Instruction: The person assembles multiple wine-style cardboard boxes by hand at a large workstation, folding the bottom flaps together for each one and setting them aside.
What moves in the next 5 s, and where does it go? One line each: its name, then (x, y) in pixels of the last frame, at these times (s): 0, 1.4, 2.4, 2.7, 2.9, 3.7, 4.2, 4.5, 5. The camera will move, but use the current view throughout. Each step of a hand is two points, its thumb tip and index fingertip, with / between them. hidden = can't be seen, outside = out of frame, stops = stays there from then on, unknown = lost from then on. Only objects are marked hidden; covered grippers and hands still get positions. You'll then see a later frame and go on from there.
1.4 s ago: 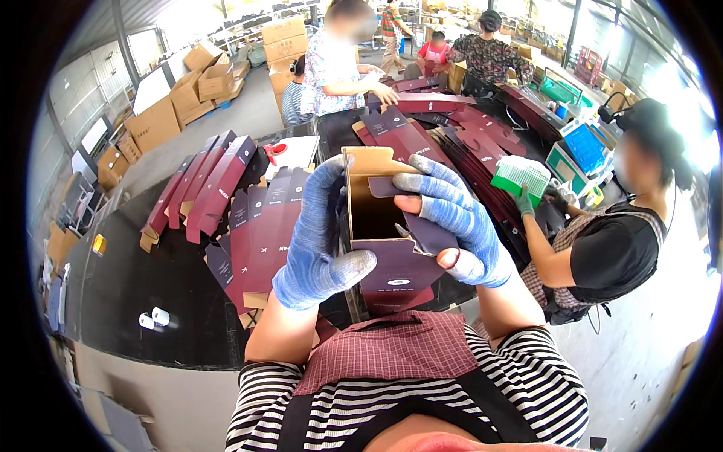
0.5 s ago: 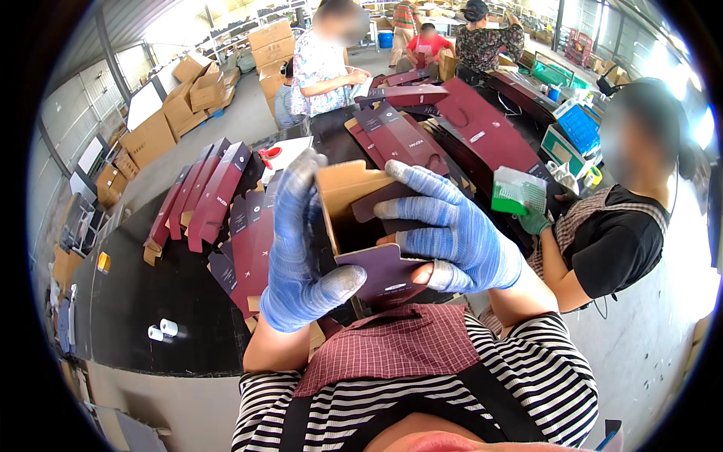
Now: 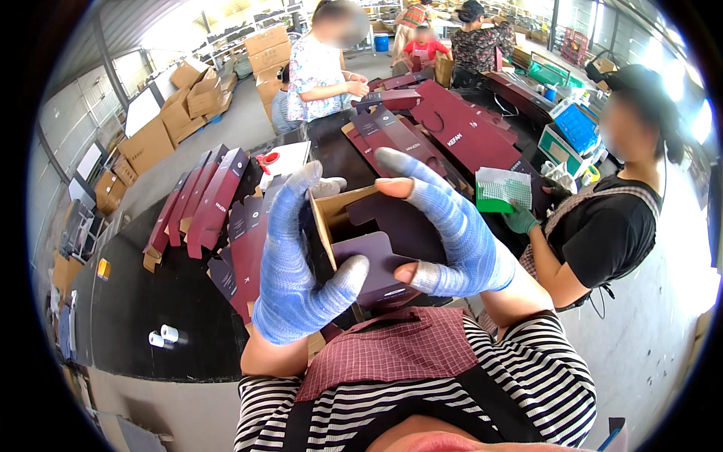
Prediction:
maroon and navy wine box: (375, 243) (424, 261) (377, 283) (380, 280) (382, 277) (390, 263) stops
left hand: (367, 263)/(307, 166) (446, 286)/(402, 185) (372, 324)/(327, 234) (373, 300)/(349, 229) (377, 306)/(358, 260) (371, 307)/(378, 260) (379, 321)/(375, 264) (377, 317)/(373, 263) (375, 323)/(373, 265)
right hand: (400, 273)/(388, 179) (471, 292)/(442, 262) (418, 307)/(388, 273) (417, 292)/(390, 271) (425, 289)/(393, 263) (419, 330)/(403, 197) stops

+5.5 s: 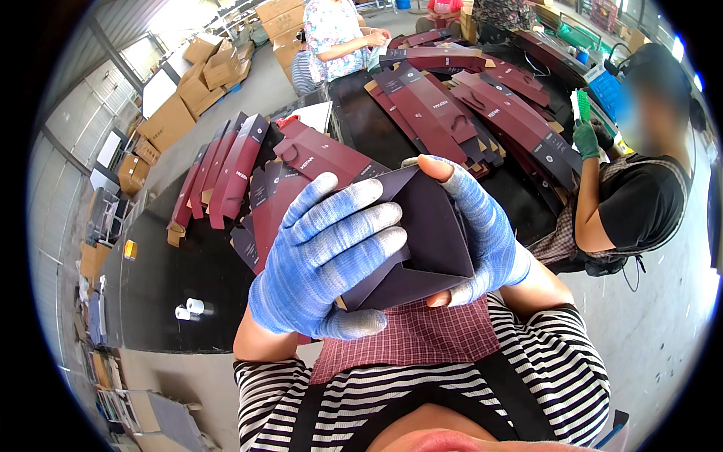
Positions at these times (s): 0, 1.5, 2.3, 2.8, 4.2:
maroon and navy wine box: (407, 237) (409, 229) (409, 216) (419, 208) (411, 236)
left hand: (392, 330)/(392, 231) (390, 331)/(391, 234) (405, 295)/(345, 162) (413, 297)/(338, 155) (366, 339)/(368, 218)
right hand: (438, 312)/(419, 167) (446, 307)/(416, 157) (456, 207)/(433, 133) (523, 175)/(433, 113) (454, 267)/(392, 178)

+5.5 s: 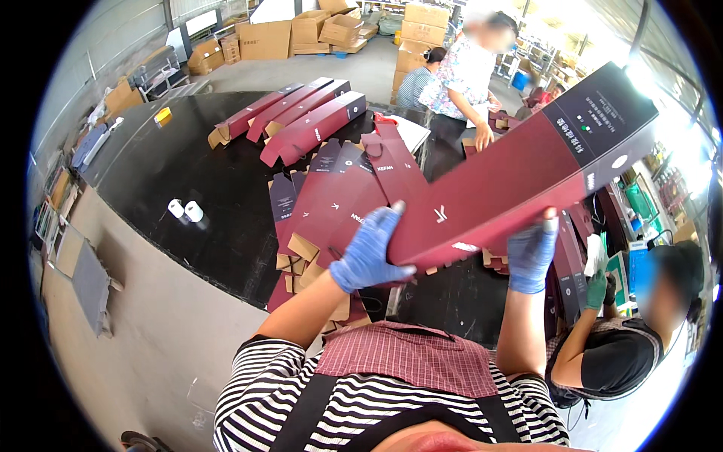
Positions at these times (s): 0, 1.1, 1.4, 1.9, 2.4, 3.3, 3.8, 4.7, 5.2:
maroon and navy wine box: (514, 175) (314, 109) stops
maroon and navy wine box: (398, 169) (398, 169) (398, 169) (398, 169) (398, 169) (417, 170) (486, 201) (568, 279) (582, 289)
flat maroon and navy box blank: (345, 209) (345, 209) (345, 209) (345, 209) (345, 209) (345, 209) (345, 209) (364, 217) (345, 189)
left hand: (411, 270)/(399, 203) (334, 214)/(324, 195) (323, 215)/(310, 199) (323, 193)/(317, 179) (336, 144)/(334, 132) (406, 228)/(405, 232) (422, 238)/(429, 241) (370, 239)/(385, 219) (339, 206)/(348, 182)
right hand: (551, 212)/(536, 184) (469, 373)/(469, 370) (473, 346)/(471, 342) (439, 316)/(456, 308) (442, 327)/(460, 314) (440, 323)/(459, 311) (452, 297)/(453, 291) (599, 313)/(603, 307) (588, 321)/(604, 309)

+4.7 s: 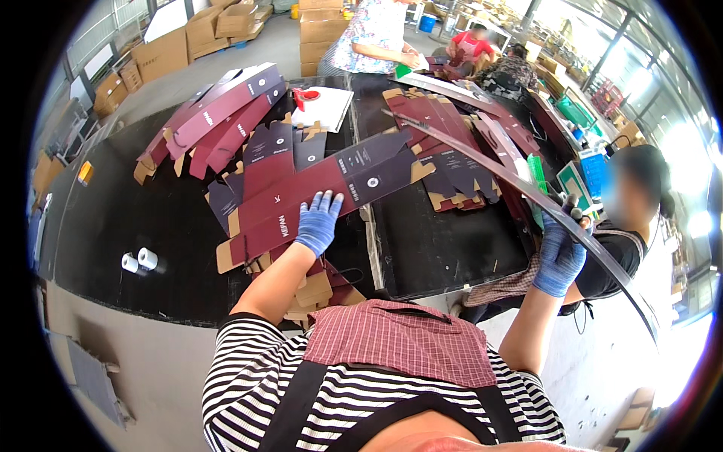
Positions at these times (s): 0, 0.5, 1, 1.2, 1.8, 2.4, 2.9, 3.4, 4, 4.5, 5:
maroon and navy wine box: (542, 201) (556, 206) (472, 169) (467, 178) (465, 181) (482, 198) (513, 228) (520, 231) (521, 233) (527, 234) (525, 239)
flat maroon and navy box blank: (316, 198) (289, 176) (270, 193) stops
left hand: (329, 217)/(338, 193) (288, 195)/(290, 168) (441, 271)/(461, 178) (448, 282)/(453, 174) (466, 239)/(415, 146) (479, 239)/(443, 132) (510, 253)/(513, 121) (505, 288)/(538, 180) (512, 277)/(540, 218) (532, 286)/(567, 252) (534, 280)/(552, 249)
right hand: (580, 224)/(582, 218) (571, 234)/(581, 219) (504, 181)/(494, 162) (524, 170)/(486, 148) (517, 219)/(494, 158) (514, 242)/(571, 160) (577, 279)/(618, 169) (573, 278)/(618, 174) (595, 280)/(590, 159) (580, 246)/(593, 165) (582, 254)/(595, 167)

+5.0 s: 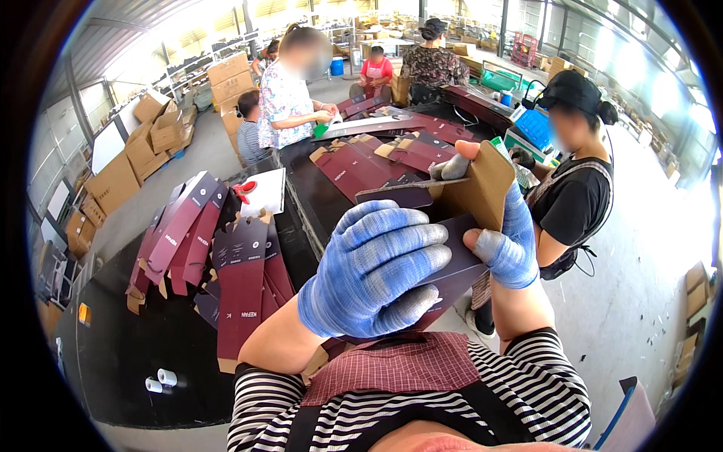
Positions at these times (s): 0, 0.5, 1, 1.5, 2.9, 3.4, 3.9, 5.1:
maroon and navy wine box: (441, 243) (440, 245) (440, 250) (437, 266) (455, 255) (466, 250) (463, 245) (465, 243)
left hand: (435, 287)/(441, 251) (436, 300)/(449, 236) (423, 311)/(437, 252) (429, 315)/(447, 262) (463, 306)/(439, 202) (474, 292)/(452, 211) (475, 287)/(456, 216) (475, 283)/(456, 213)
right hand: (477, 238)/(463, 142) (473, 252)/(465, 150) (472, 274)/(480, 150) (465, 280)/(436, 237) (475, 253)/(471, 233) (481, 246)/(480, 216) (481, 232)/(481, 211) (483, 222)/(477, 207)

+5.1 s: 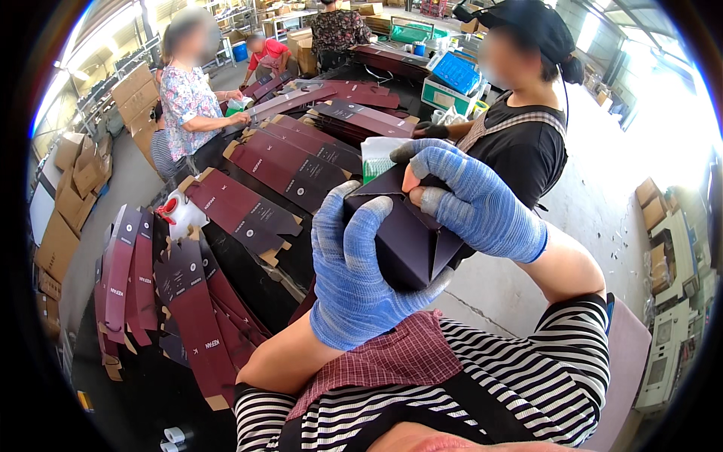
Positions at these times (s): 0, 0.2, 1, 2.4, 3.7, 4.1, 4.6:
maroon and navy wine box: (404, 228) (400, 232) (396, 231) (363, 212) (146, 281) (140, 291) (144, 298)
left hand: (426, 266)/(386, 200) (428, 268)/(382, 203) (419, 273)/(364, 205) (372, 293)/(289, 234) (162, 303)/(134, 297) (150, 308)/(129, 301) (203, 306)/(173, 303)
right hand: (421, 199)/(410, 182) (417, 195)/(394, 164) (394, 204)/(372, 174) (442, 215)/(410, 176) (389, 291)/(396, 264) (400, 304)/(403, 272) (387, 298)/(402, 267)

